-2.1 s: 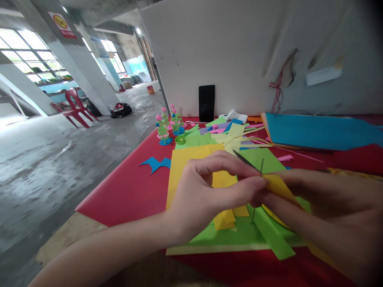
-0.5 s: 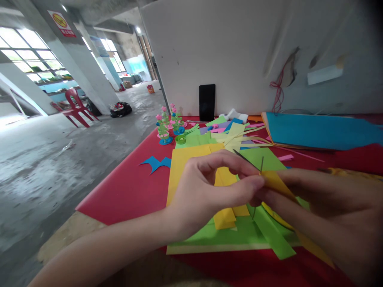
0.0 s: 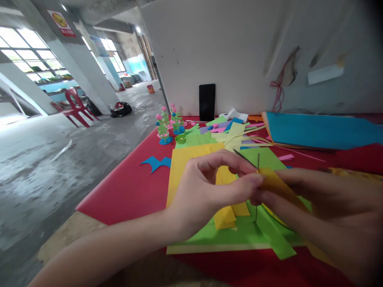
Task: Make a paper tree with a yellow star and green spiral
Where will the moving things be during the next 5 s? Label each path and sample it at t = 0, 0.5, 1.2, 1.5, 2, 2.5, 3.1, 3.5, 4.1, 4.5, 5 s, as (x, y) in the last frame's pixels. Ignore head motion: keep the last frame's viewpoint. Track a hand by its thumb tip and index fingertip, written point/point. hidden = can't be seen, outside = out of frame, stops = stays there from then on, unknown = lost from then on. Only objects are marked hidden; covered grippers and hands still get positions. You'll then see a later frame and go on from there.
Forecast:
yellow paper strip rolled into a thin tube: (273, 182) (276, 182) (272, 183) (270, 182) (268, 181) (267, 180) (267, 181) (264, 184) (252, 173) (251, 171) (260, 171)
thin metal rolling needle: (257, 188) (259, 190) (257, 189) (256, 190) (255, 188) (254, 187) (252, 187) (251, 186) (249, 197) (249, 200) (252, 204)
left hand: (259, 179)/(256, 179) (266, 182)/(273, 184) (268, 184)/(264, 184) (264, 182)/(261, 183) (265, 185)/(260, 180) (263, 178)/(266, 185) (265, 181)/(263, 186) (265, 181)/(254, 182) (267, 181)/(245, 185) (262, 178)/(251, 179) (260, 176)/(265, 175)
right hand: (253, 196)/(253, 178) (260, 196)/(257, 179) (255, 198)/(255, 188) (254, 192)/(251, 190) (254, 190)/(251, 197) (250, 189)/(249, 196) (248, 191)/(248, 196) (246, 195)/(244, 193) (251, 194)/(243, 189) (249, 193)/(241, 185) (254, 187)/(248, 190)

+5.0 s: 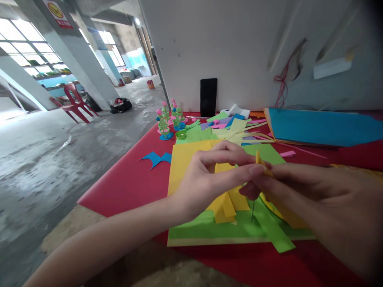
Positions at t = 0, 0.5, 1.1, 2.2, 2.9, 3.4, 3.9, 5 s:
yellow paper strip rolled into a thin tube: (262, 165) (259, 166) (260, 169) (260, 163) (243, 158) (250, 185) (252, 194) (252, 182)
thin metal rolling needle: (254, 198) (252, 192) (252, 192) (268, 204) hidden hidden hidden hidden
left hand: (263, 169)/(268, 169) (252, 158)/(257, 161) (254, 157)/(247, 160) (257, 164)/(266, 164) (230, 134)/(235, 140) (255, 171)/(252, 170) (263, 186)/(255, 180) (260, 181)/(263, 180)
right hand: (256, 181)/(250, 184) (246, 180)/(241, 176) (246, 183)/(242, 189) (252, 179)/(245, 180) (238, 174)/(232, 171) (254, 158)/(245, 155) (256, 173)/(254, 169) (262, 167)/(259, 165)

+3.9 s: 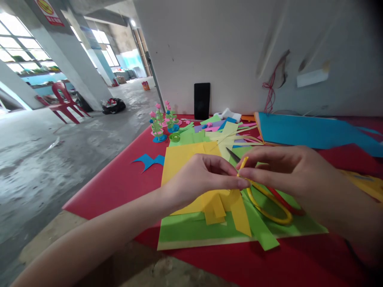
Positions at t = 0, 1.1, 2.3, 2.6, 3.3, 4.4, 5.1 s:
yellow paper strip rolled into a thin tube: (238, 195) (238, 184) (245, 178) (248, 182) (249, 174) (249, 176) (264, 175)
left hand: (248, 187)/(241, 182) (245, 183)/(248, 182) (247, 185)/(250, 183) (249, 192)/(251, 188) (245, 178)/(252, 182) (248, 178)/(254, 184) (248, 185)/(251, 188)
right hand: (241, 175)/(240, 171) (247, 169)/(245, 167) (255, 176)/(253, 173) (252, 190)/(251, 182) (253, 173)/(257, 174) (251, 176)/(258, 179) (258, 180)/(257, 166)

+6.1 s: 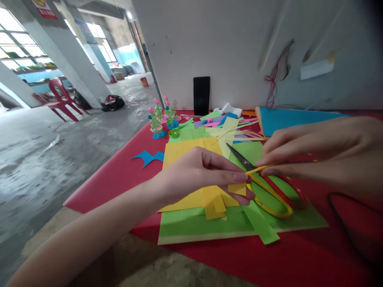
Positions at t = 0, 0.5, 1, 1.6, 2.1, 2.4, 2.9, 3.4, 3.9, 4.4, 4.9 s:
yellow paper strip rolled into a thin tube: (261, 169) (274, 160) (271, 151) (268, 150) (266, 152) (269, 151) (271, 153) (269, 156) (277, 154) (273, 151) (269, 154)
left hand: (251, 180)/(259, 185) (253, 180)/(257, 181) (251, 177)/(249, 174) (248, 174)/(240, 169) (246, 169)/(239, 169) (247, 173)/(243, 171) (248, 173)/(243, 172) (249, 176)/(244, 173) (249, 175)/(245, 173) (244, 172)/(244, 171) (240, 168)/(240, 169)
right hand: (264, 172)/(266, 173) (267, 170)/(267, 166) (283, 141)/(270, 137) (279, 145)/(281, 132) (282, 141)/(285, 146) (286, 146)/(279, 138) (281, 149)/(282, 144) (290, 136)/(289, 144) (296, 148)/(292, 146) (295, 144)/(287, 138) (289, 141)/(286, 144)

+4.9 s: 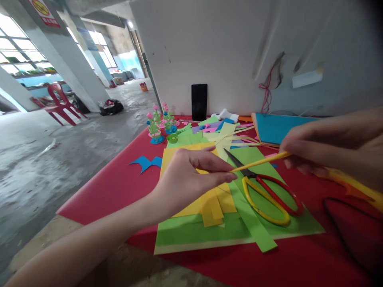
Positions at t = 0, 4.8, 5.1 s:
yellow paper strip rolled into a thin tube: (263, 161) (260, 184) (264, 155)
left hand: (236, 175)/(236, 176) (240, 203)/(251, 212) (244, 183)/(252, 188)
right hand: (281, 149)/(279, 152) (286, 173)/(287, 164) (273, 158)/(269, 150)

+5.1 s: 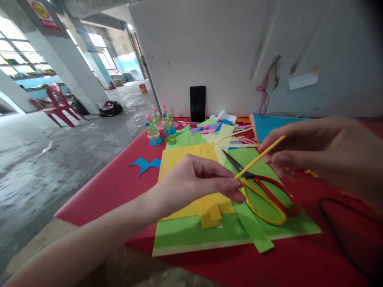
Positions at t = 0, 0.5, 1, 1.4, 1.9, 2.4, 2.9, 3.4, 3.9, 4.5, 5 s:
yellow paper strip rolled into a thin tube: (260, 157) (262, 152) (259, 154) (250, 162) (242, 158) (239, 156) (239, 160) (199, 151) hidden hidden (184, 144)
left hand: (240, 184)/(248, 189) (241, 182)/(248, 184) (243, 187)/(254, 190) (242, 194)/(246, 190) (237, 183)/(237, 185) (236, 179)/(236, 185) (233, 181)/(233, 187) (197, 167)/(197, 168) (149, 142)/(150, 141) (150, 144)/(151, 143) (190, 156)/(192, 157)
right hand: (268, 160)/(264, 152) (265, 149)/(266, 151) (261, 146)/(260, 145) (251, 152)/(250, 153) (247, 149)/(243, 152) (235, 163)/(237, 168) (246, 143)/(242, 146) (231, 156)/(226, 163) (224, 168)/(218, 177) (224, 167)/(219, 176) (225, 171)/(222, 174)

